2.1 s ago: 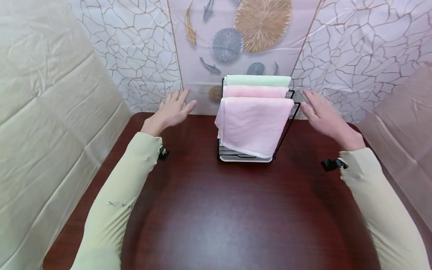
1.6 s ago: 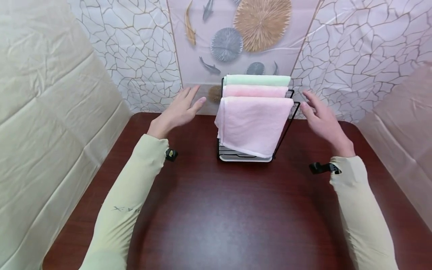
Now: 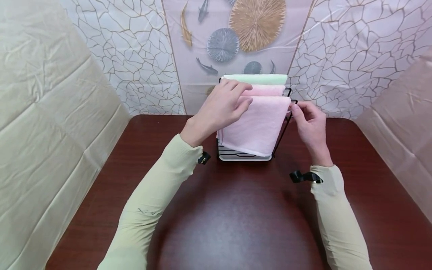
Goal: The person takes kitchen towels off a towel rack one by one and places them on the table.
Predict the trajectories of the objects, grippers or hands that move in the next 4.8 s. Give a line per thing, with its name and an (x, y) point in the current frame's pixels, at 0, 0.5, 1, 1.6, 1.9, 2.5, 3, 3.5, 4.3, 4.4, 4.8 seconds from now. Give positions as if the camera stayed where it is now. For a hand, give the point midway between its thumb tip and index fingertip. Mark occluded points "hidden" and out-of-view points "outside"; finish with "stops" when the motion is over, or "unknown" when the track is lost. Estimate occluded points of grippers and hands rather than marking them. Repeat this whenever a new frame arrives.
pale pink towel: (253, 125) (253, 125) (251, 127) (255, 121) (261, 109) (258, 102) (252, 81) (247, 82) (202, 101) (197, 104) (183, 119)
left hand: (255, 95) (261, 99) (259, 102) (263, 94) (266, 83) (260, 66) (253, 42) (243, 37) (205, 67) (200, 73) (184, 92)

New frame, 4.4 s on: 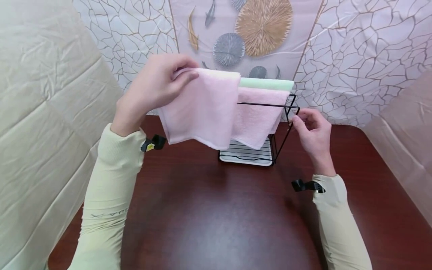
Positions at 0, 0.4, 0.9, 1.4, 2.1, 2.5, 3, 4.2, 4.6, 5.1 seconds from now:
pale pink towel: (200, 107) (190, 122) (179, 138) (186, 141) (202, 134) (203, 133) (205, 142) stops
left hand: (204, 76) (188, 95) (185, 116) (190, 120) (198, 113) (200, 113) (201, 112) (214, 88) (226, 78) (253, 79)

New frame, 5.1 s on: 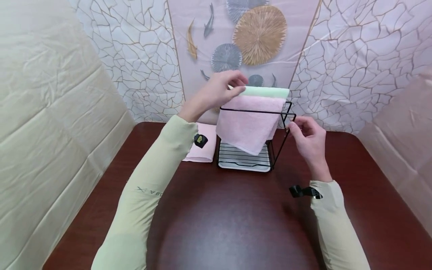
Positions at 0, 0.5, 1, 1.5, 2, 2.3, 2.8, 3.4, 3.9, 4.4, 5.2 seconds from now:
fluffy pink towel: (249, 123) (249, 123) (249, 123) (250, 124) (251, 125) (253, 121) (260, 107) (264, 90) (264, 75) (266, 103) (213, 166)
left hand: (250, 87) (263, 93) (264, 102) (266, 104) (266, 104) (270, 97) (274, 82) (278, 61) (278, 47) (280, 56) (224, 139)

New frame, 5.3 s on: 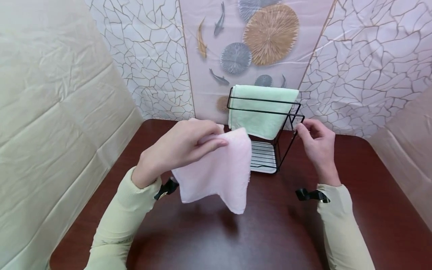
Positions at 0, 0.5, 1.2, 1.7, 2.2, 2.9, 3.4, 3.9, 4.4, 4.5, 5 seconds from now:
fluffy pink towel: (215, 170) (216, 180) (197, 194) (195, 184) (199, 186) stops
left hand: (224, 145) (206, 163) (202, 165) (208, 158) (205, 160) (207, 137) (212, 115) (224, 98) (245, 84) (249, 82) (261, 85)

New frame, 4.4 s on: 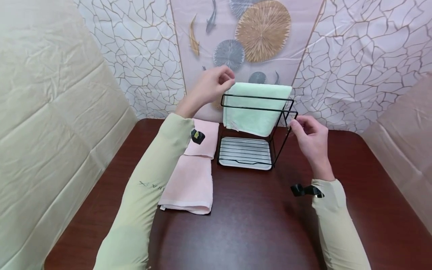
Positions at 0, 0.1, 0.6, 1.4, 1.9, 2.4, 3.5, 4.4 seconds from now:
mint green towel: (255, 108) (255, 108) (255, 108) (255, 108) (255, 109) (256, 108) (266, 74) (249, 44)
left hand: (238, 82) (242, 80) (254, 82) (258, 89) (260, 87) (263, 89) (265, 49) outside

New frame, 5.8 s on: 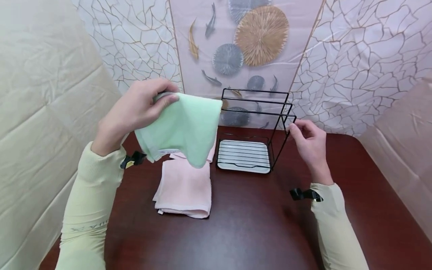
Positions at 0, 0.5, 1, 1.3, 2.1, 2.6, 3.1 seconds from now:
mint green towel: (181, 127) (162, 138) (136, 157) (125, 170) (137, 164) (143, 163) (145, 164)
left hand: (183, 99) (164, 114) (144, 136) (135, 147) (147, 141) (149, 140) (153, 142)

